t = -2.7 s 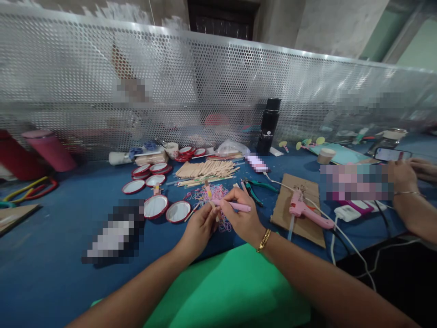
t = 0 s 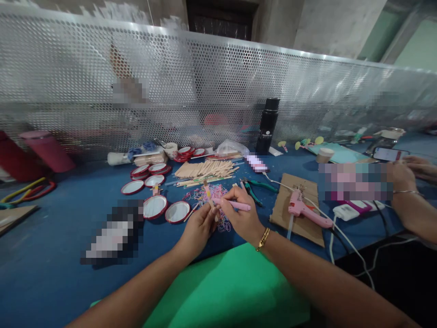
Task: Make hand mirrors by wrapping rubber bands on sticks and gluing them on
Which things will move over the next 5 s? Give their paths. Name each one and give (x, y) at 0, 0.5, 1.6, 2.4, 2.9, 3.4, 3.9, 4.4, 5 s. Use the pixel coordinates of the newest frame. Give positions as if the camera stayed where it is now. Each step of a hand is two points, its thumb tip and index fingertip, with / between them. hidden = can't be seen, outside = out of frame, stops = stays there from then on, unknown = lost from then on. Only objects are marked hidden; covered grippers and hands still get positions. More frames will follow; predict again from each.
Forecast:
right hand: (223, 199)/(224, 205) (222, 200)/(222, 200) (226, 206)/(223, 199) (233, 198)/(228, 195) (229, 206)/(223, 203) (229, 209)/(224, 204) (228, 204)/(224, 202) (229, 203)/(226, 207) (229, 203)/(228, 208)

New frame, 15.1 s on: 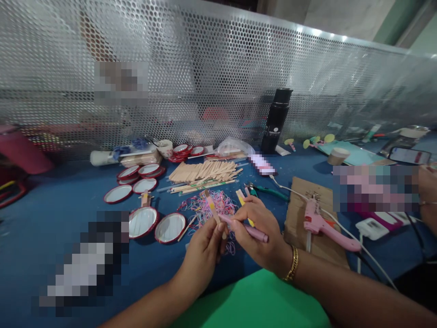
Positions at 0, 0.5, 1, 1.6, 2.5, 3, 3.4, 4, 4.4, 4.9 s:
right hand: (236, 223)/(236, 228) (237, 221)/(238, 227) (237, 222)/(236, 227) (235, 222)/(235, 227) (236, 223)/(236, 228) (234, 223)/(235, 228) (235, 224)/(235, 227) (234, 222)/(232, 222) (234, 227)/(231, 225) (228, 231)/(218, 226)

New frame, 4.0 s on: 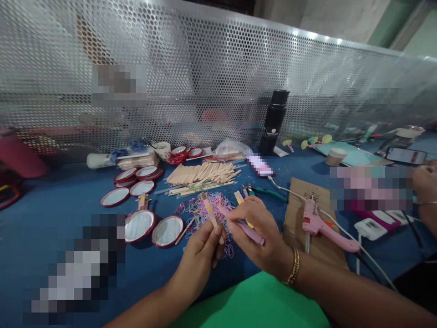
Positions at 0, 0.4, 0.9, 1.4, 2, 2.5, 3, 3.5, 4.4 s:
pink marker pen: (242, 225) (242, 230) (237, 231) (240, 236) (243, 229) (241, 228) (241, 223) (237, 228) (240, 225)
right hand: (232, 225)/(229, 225) (232, 230)/(228, 228) (226, 234)/(215, 230) (228, 233)/(221, 227) (234, 225)/(232, 223) (232, 224)/(232, 227) (234, 220)/(233, 223) (229, 226)/(230, 229) (233, 222)/(233, 228)

